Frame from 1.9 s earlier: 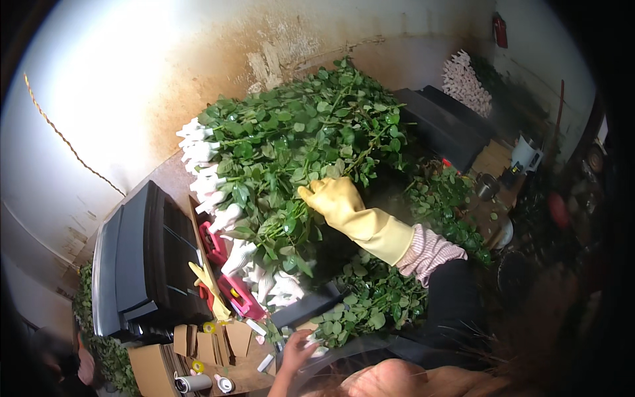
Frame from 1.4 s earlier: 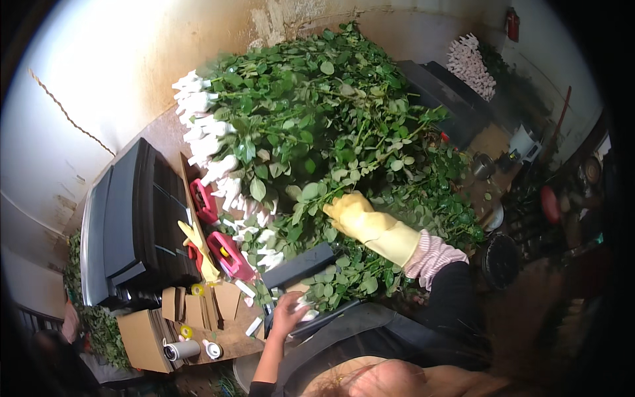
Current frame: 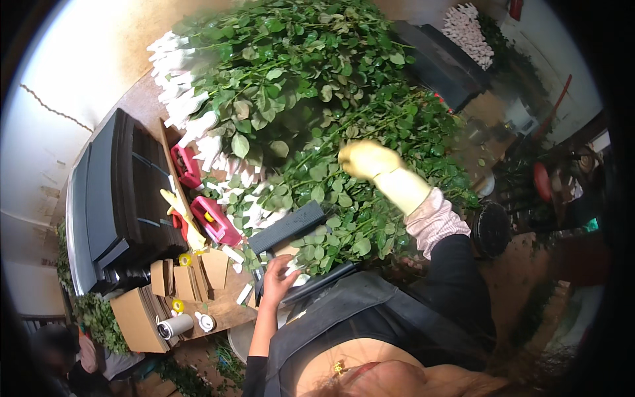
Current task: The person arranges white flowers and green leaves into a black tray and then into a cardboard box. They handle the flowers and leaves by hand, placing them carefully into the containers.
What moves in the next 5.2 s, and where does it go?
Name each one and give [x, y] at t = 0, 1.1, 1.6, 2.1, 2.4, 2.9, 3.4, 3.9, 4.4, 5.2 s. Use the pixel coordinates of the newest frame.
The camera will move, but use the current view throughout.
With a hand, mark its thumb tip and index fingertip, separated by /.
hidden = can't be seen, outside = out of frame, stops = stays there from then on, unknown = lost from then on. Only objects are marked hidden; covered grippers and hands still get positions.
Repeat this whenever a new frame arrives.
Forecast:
leafy rose with white sleeve: [317, 162] [324, 166] [348, 214] [340, 234] hidden hidden hidden hidden hidden hidden
leafy rose with white sleeve: hidden hidden hidden hidden [272, 59] [305, 109] [274, 104] hidden hidden hidden
leafy rose with white sleeve: hidden hidden hidden hidden hidden hidden hidden [293, 92] [292, 184] [294, 166]
left hand: [299, 272]/[292, 258] [297, 260]/[292, 254] [296, 259]/[280, 245] [298, 261]/[291, 247] [295, 261]/[286, 246] [294, 261]/[285, 246] [295, 264]/[285, 249] [297, 263]/[287, 247] [289, 261]/[279, 245] [296, 256]/[286, 239]
right hand: [346, 165]/[342, 157] [365, 162]/[362, 154] [378, 199]/[373, 194] [335, 126]/[324, 116] [287, 52]/[284, 49] [329, 106]/[323, 103] [325, 109]/[323, 101] [314, 77]/[301, 65] [283, 180]/[299, 179] [294, 161]/[298, 166]

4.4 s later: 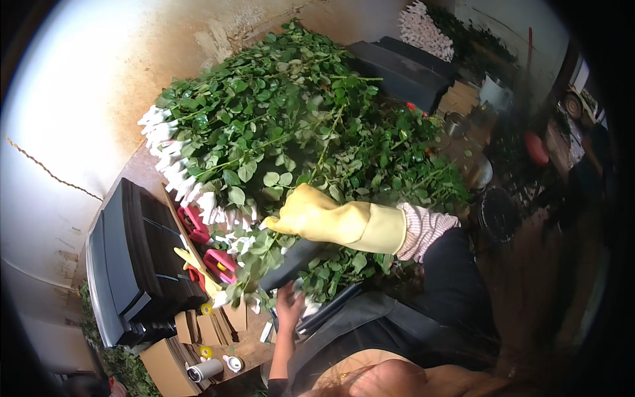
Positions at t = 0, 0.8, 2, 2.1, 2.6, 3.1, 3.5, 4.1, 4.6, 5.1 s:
leafy rose with white sleeve: [281, 223] [279, 210] [323, 253] [322, 254] [319, 255] [328, 252] [327, 257] stops
white foam bud sleeves: hidden hidden [307, 282] [299, 276] [295, 286] [293, 293] [282, 309] [285, 315] [280, 327] [301, 315]
left hand: [303, 295]/[291, 282] [308, 289]/[296, 275] [313, 283]/[300, 278] [305, 280]/[297, 280] [285, 297]/[288, 292] [294, 284]/[299, 291] [286, 300]/[287, 306] [293, 306]/[292, 311] [288, 318]/[289, 323] [308, 306]/[311, 315]
right hand: [274, 222]/[289, 218] [281, 203]/[287, 207] [315, 268]/[317, 257] [316, 269]/[318, 258] [317, 268]/[316, 260] [315, 277]/[315, 263] [319, 283]/[313, 266] [325, 289]/[312, 268] [320, 291]/[307, 272] [335, 297]/[335, 292]

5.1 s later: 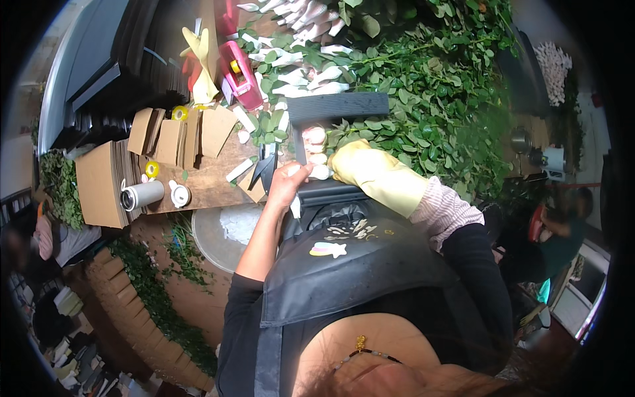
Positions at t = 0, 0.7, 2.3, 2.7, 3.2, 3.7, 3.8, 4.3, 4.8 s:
black corrugated wrapping sheet: [337, 149] [337, 149] [337, 149] [337, 149] [337, 149] [341, 165] [339, 170] [343, 143] [340, 143]
left hand: [310, 167]/[306, 179] [319, 176]/[297, 143] [320, 153]/[302, 135] [320, 144]/[306, 139] [315, 145]/[304, 136] [317, 147]/[302, 140] [317, 147]/[302, 139] [306, 139]/[306, 127] [308, 140]/[316, 124]
right hand: [343, 176]/[343, 170] [336, 172]/[342, 170] [334, 149]/[329, 140] [324, 136]/[330, 132] [320, 139]/[321, 136] [383, 203]/[395, 216] [385, 207]/[389, 215] [351, 167]/[353, 154] [349, 161]/[354, 139]

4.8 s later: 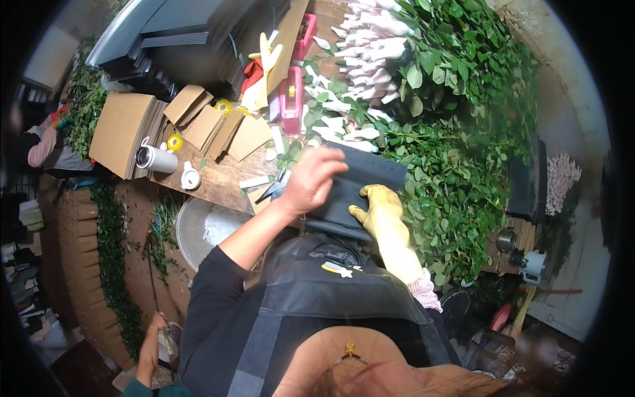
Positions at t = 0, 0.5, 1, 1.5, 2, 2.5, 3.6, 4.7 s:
small brown cardboard piece: [250, 137] [250, 137] [242, 139] [276, 183] [271, 181] [306, 175] [330, 193] [322, 194]
left hand: [330, 181]/[343, 170] [345, 217]/[360, 185] [356, 202]/[364, 185] [355, 213]/[363, 192] [354, 203]/[367, 183] [351, 213]/[360, 187] [319, 214]/[325, 195] [311, 216]/[321, 193]
right hand: [353, 211]/[365, 195] [348, 218]/[355, 211] [253, 151]/[256, 144] [312, 168]/[306, 161] [276, 178]/[266, 172] [319, 190]/[316, 182] [347, 213]/[348, 212] [453, 100]/[463, 84]

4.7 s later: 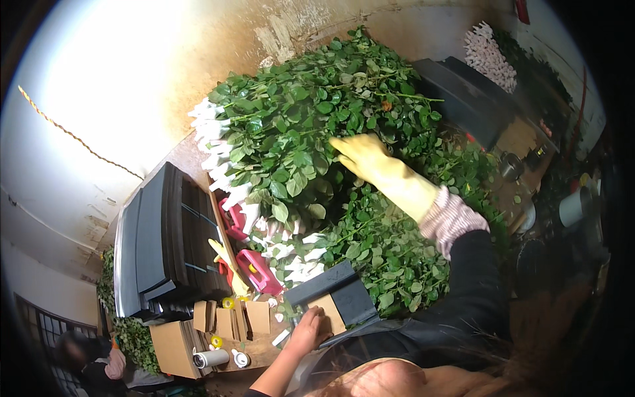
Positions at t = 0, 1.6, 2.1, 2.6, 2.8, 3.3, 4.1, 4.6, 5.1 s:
leafy rose with white sleeve: [308, 164] [334, 257] [329, 269] [329, 269] [329, 269] [329, 269] [329, 269] hidden hidden
leafy rose with white sleeve: hidden [348, 239] [321, 231] [392, 304] [386, 303] [384, 302] [385, 307] [385, 305] [378, 312]
leafy rose with white sleeve: hidden hidden hidden hidden [316, 162] [291, 120] hidden hidden hidden
leafy rose with white sleeve: hidden hidden hidden hidden hidden hidden [348, 236] [317, 212] [385, 289]
left hand: [329, 334]/[321, 317] [331, 335]/[328, 315] [332, 329]/[328, 313] [337, 333]/[334, 319] [337, 333]/[335, 322] [337, 336]/[333, 326] [334, 334]/[327, 329] [335, 333]/[331, 321] [337, 334]/[332, 316]
right hand: [341, 163]/[334, 144] [374, 246]/[365, 232] [337, 222]/[328, 218] [425, 292]/[413, 284] [382, 223]/[372, 201] [333, 112]/[322, 67] [356, 229]/[355, 227] [379, 187]/[350, 187] [431, 269]/[429, 265]

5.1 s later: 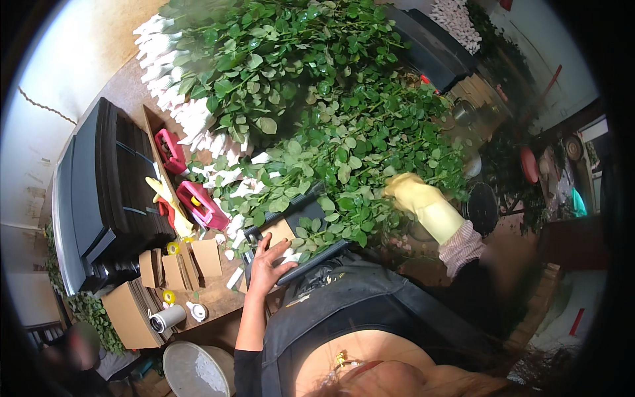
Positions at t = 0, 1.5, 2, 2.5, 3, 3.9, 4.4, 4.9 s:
leafy rose with white sleeve: hidden [300, 161] [332, 198] [333, 199] [339, 202] [339, 202] hidden hidden
leafy rose with white sleeve: hidden [320, 140] [320, 140] [320, 140] [320, 133] [337, 188] [323, 206] [317, 193]
left hand: [296, 266]/[289, 245] [287, 241]/[278, 234] [284, 242]/[274, 229] [284, 242]/[272, 225] [278, 232]/[271, 223] [292, 223]/[281, 213] [294, 220]/[284, 211] [282, 222]/[275, 216]
right hand: [388, 194]/[385, 191] [317, 152]/[313, 149] [368, 173]/[355, 173] [372, 177]/[362, 172] [352, 136]/[347, 130] [391, 166]/[374, 161] [294, 224]/[288, 207] [287, 216]/[290, 206]

